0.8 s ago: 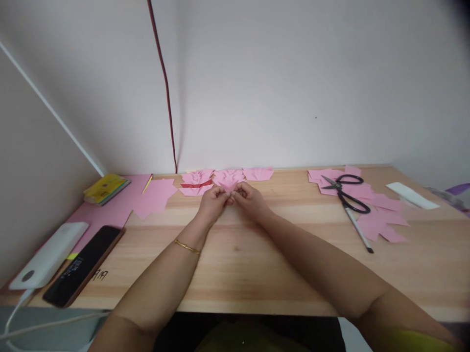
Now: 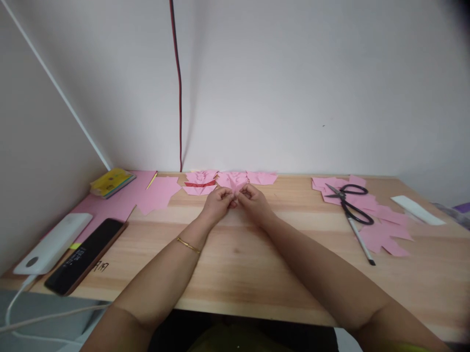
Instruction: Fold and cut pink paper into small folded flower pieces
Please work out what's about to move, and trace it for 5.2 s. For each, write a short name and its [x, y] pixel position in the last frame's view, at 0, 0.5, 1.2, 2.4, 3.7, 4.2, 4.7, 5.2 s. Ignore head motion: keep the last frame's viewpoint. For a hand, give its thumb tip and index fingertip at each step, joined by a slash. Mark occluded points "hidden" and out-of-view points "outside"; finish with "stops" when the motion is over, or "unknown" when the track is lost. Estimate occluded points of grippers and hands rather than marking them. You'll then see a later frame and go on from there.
left hand: [238, 195]/[235, 199] [238, 196]/[236, 199] [235, 193]/[230, 197] [239, 195]/[233, 201] [235, 201]/[235, 206] [233, 200]/[232, 204] [233, 197]/[236, 196] [228, 193]/[234, 193]
right hand: [237, 194]/[239, 196] [235, 194]/[239, 197] [234, 197]/[234, 198] [239, 191]/[241, 199] [236, 196]/[239, 199] [248, 184]/[244, 183] [235, 196]/[235, 196] [235, 196]/[233, 196]

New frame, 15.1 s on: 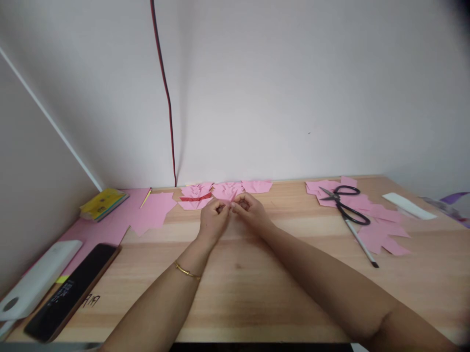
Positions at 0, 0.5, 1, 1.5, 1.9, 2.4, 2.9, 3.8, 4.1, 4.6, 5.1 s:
small folded pink paper piece: [230, 200] [229, 201] [230, 203] [230, 206] stops
right hand: [233, 205]/[236, 205] [233, 205]/[236, 206] [234, 205]/[237, 205] [233, 205]/[234, 205] [234, 207]/[234, 207] [235, 209]/[232, 209] [239, 202]/[236, 204] [236, 205]/[235, 210] [236, 209]/[239, 211] [237, 207]/[235, 202] [235, 214]/[231, 206]

